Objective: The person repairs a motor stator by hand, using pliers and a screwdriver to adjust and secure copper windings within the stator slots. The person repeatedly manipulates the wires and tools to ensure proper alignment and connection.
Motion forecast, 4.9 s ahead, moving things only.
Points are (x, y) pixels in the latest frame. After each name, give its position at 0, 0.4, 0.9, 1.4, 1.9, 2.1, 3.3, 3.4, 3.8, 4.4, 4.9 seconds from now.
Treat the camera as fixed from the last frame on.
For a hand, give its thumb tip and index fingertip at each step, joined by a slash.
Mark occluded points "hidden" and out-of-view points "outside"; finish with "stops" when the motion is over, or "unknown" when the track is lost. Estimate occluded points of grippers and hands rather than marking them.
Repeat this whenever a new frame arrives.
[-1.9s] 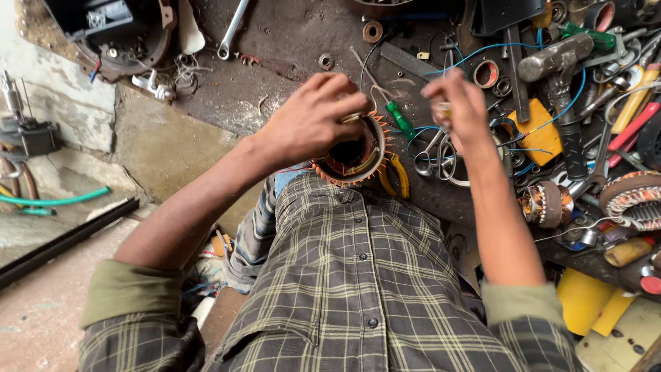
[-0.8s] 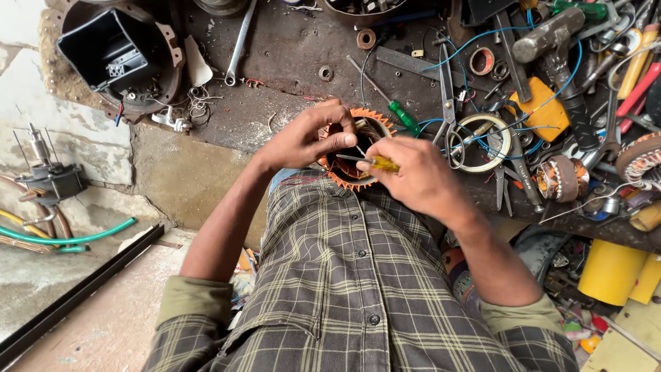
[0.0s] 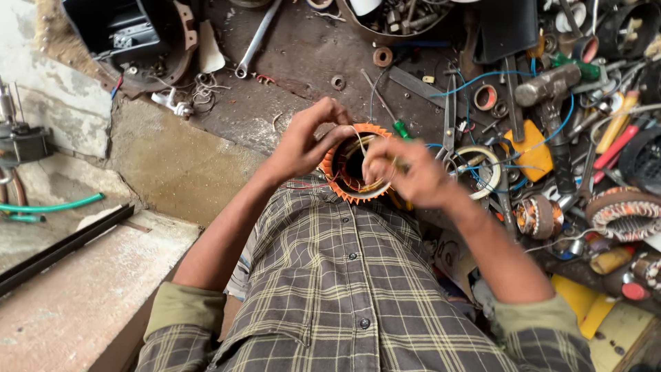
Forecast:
round motor stator with orange fins: (357, 162) (353, 159) (355, 156) (354, 155) (350, 155) (352, 157) (334, 147) (336, 150) (348, 160) (354, 156) (353, 153)
small yellow-handled screwdriver: (390, 168) (397, 173) (385, 171) (355, 162) (346, 163) (348, 162) (323, 154) (311, 169) (343, 164) (391, 157) (383, 141)
thin white binding string: (360, 143) (374, 140) hidden hidden hidden hidden hidden hidden hidden hidden hidden
left hand: (349, 133)/(341, 127) (355, 138)/(356, 129) (351, 121)/(344, 118) (351, 127)/(345, 115) (344, 175)/(324, 119) (346, 181)/(323, 120) (305, 175)/(309, 109) (298, 176)/(310, 110) (316, 177)/(340, 116) (336, 157)/(346, 112) (339, 153)/(354, 109)
right hand: (364, 165)/(361, 166) (376, 174)/(365, 174) (364, 161)/(372, 149) (350, 151)/(356, 145) (349, 148)/(354, 145) (351, 149)/(355, 147) (327, 148)/(330, 151) (309, 155)/(314, 163) (382, 171)/(386, 155) (373, 161)/(372, 148) (376, 143)/(369, 143)

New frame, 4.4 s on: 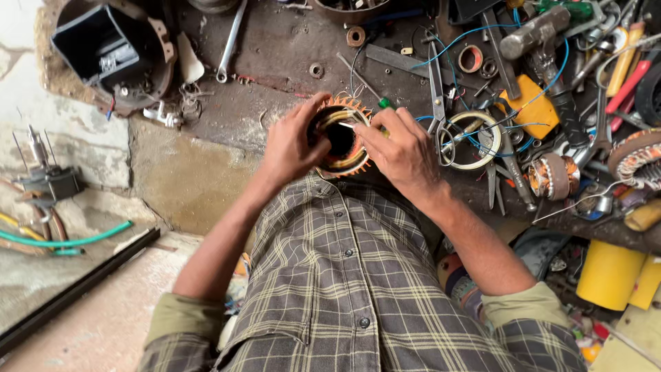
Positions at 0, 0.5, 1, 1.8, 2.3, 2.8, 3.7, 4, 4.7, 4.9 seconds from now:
small yellow-handled screwdriver: (370, 129) (361, 113) (359, 98) (353, 95) (425, 55) (399, 94) stops
yellow-handled long-nose pliers: (395, 165) (395, 165) (395, 165) (395, 165) (395, 165) (384, 157) (442, 183) (436, 152) (400, 161) (393, 162)
thin white binding string: hidden hidden hidden (331, 89) (372, 98) stops
left hand: (324, 141)/(326, 92) (327, 136)/(335, 87) (331, 136)/(334, 88) (329, 139)/(336, 89) (333, 130)/(346, 109) (327, 136)/(345, 118) (328, 142)/(335, 128) (328, 134)/(335, 123) (331, 130)/(336, 119) (328, 139)/(337, 121)
right hand: (361, 139)/(357, 125) (362, 119)/(355, 120) (354, 112)/(354, 108) (331, 74)/(340, 86) (421, 36)/(416, 43) (378, 161)/(389, 139) (437, 192)/(439, 175) (431, 154)/(430, 144) (394, 161)/(396, 149) (380, 164)/(388, 144)

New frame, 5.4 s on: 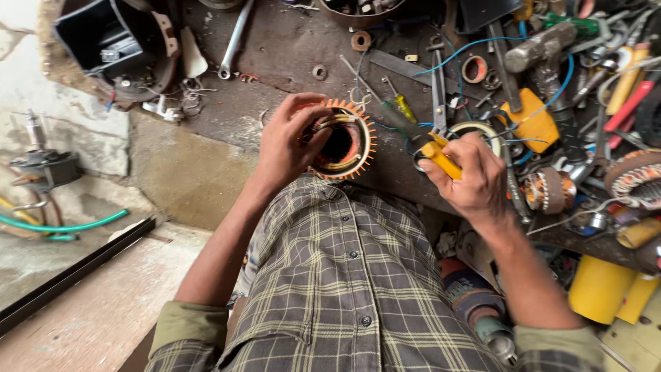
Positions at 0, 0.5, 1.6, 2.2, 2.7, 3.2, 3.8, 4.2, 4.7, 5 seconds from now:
yellow-handled long-nose pliers: (426, 145) (399, 136) (393, 129) (400, 142) (409, 158) stops
thin white binding string: (359, 100) (359, 100) (336, 115) (335, 127) (338, 131) (331, 123) hidden hidden hidden hidden
left hand: (328, 132)/(328, 110) (326, 128)/(329, 115) (323, 137)/(329, 108) (334, 141)/(329, 131) (337, 148)/(332, 140) (338, 140)/(329, 130) (344, 134)/(333, 133) (345, 119)/(334, 119) (347, 124)/(341, 122) (344, 122)/(340, 126)
right hand: (415, 162)/(445, 153) (407, 160)/(434, 150) (412, 109)/(427, 136) (425, 157)/(422, 163) (402, 174)/(419, 169) (369, 125)/(369, 112) (340, 93)/(348, 92) (348, 99)/(356, 92) (339, 103)/(349, 92) (356, 128)/(355, 114)

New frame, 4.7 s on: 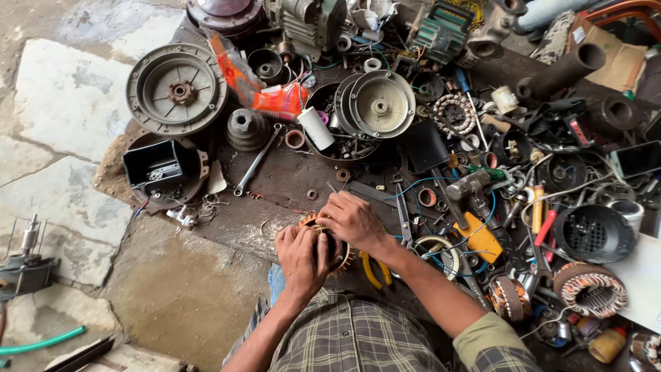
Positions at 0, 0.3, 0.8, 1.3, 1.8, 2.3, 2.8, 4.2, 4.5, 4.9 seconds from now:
thin white binding string: hidden hidden hidden hidden hidden hidden (308, 258) (260, 226) (269, 229) (299, 257)
left hand: (324, 235)/(320, 234) (322, 233)/(319, 237) (318, 229)/(314, 243) (330, 248)/(330, 243) (307, 247)/(312, 256) (314, 241)/(321, 226) (298, 234)/(310, 224) (213, 198)/(220, 200) (194, 180)/(200, 178) (317, 252)/(303, 226)
right hand: (318, 221)/(325, 213) (331, 238)/(330, 227) (326, 252)/(325, 231) (348, 251)/(345, 227) (320, 263)/(318, 247) (320, 263)/(313, 255) (323, 284)/(322, 283) (317, 240)/(318, 231) (325, 234)/(324, 228) (365, 232)/(370, 219)

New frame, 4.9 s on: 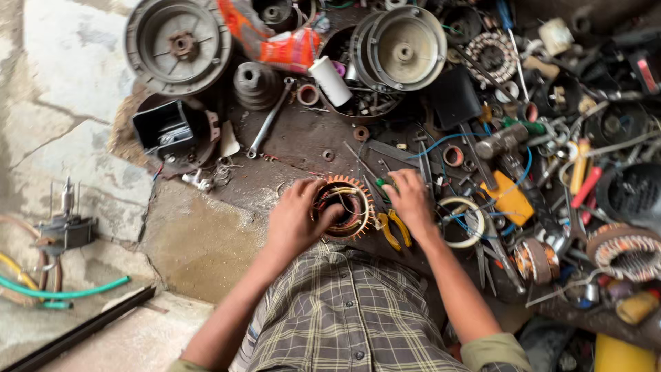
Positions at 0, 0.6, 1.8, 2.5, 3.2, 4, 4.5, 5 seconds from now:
round motor stator with orange fins: (342, 208) (343, 213) (334, 212) (334, 207) (334, 207) (332, 206) (328, 208) (330, 213)
small yellow-handled screwdriver: (390, 174) (397, 191) (351, 207) (363, 204) (360, 188) (349, 203) (395, 175) (365, 179)
yellow-handled long-nose pliers: (390, 225) (390, 225) (390, 225) (390, 225) (390, 225) (390, 225) (390, 225) (374, 221)
thin white binding string: (313, 216) (356, 253) (319, 178) (317, 179) (323, 173) (320, 196) (327, 193) (331, 217)
left hand: (333, 211)/(317, 183) (335, 201)/(350, 177) (336, 182)/(339, 167) (336, 179)/(336, 173) (337, 185)/(336, 172) (324, 209)/(314, 196) (320, 166)/(317, 160) (327, 209)/(329, 190)
right hand: (385, 188)/(390, 174) (394, 183)/(393, 180) (352, 219)/(351, 206) (351, 209)/(355, 200) (361, 196)/(355, 189) (348, 213)/(347, 203) (386, 180)/(393, 169) (368, 232)/(375, 210)

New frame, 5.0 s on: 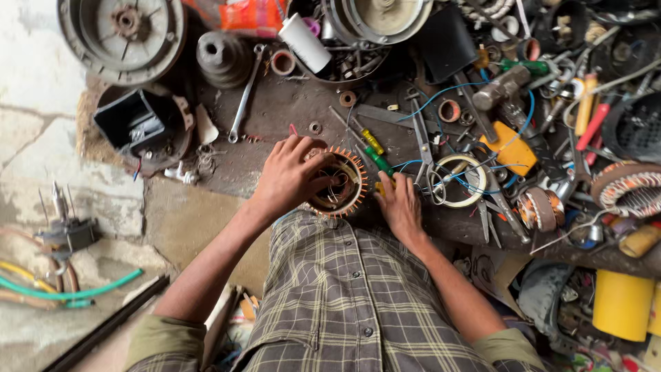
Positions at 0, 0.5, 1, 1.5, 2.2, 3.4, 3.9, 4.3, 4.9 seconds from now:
yellow-handled long-nose pliers: (382, 186) (436, 205) (407, 205) (397, 218) (376, 221) (392, 173) (397, 165) (391, 187) (386, 184)
thin white binding string: (336, 186) (269, 113) (290, 83) (311, 101) (339, 126) (346, 133) (351, 154) (356, 152) (355, 150)
left hand: (331, 179)/(331, 158) (255, 74)/(280, 87) (272, 97)/(278, 62) (330, 182)/(339, 167) (334, 161)/(328, 153) (335, 159)/(331, 149) (328, 168)/(324, 157) (324, 174)/(336, 163) (320, 174)/(337, 165)
right hand: (377, 196)/(382, 173) (435, 205)/(436, 198) (405, 199)/(406, 188) (402, 207)/(396, 199) (373, 233)/(394, 235) (394, 166)/(418, 180) (400, 152)/(421, 168) (389, 211)/(413, 202) (392, 196)/(422, 200)

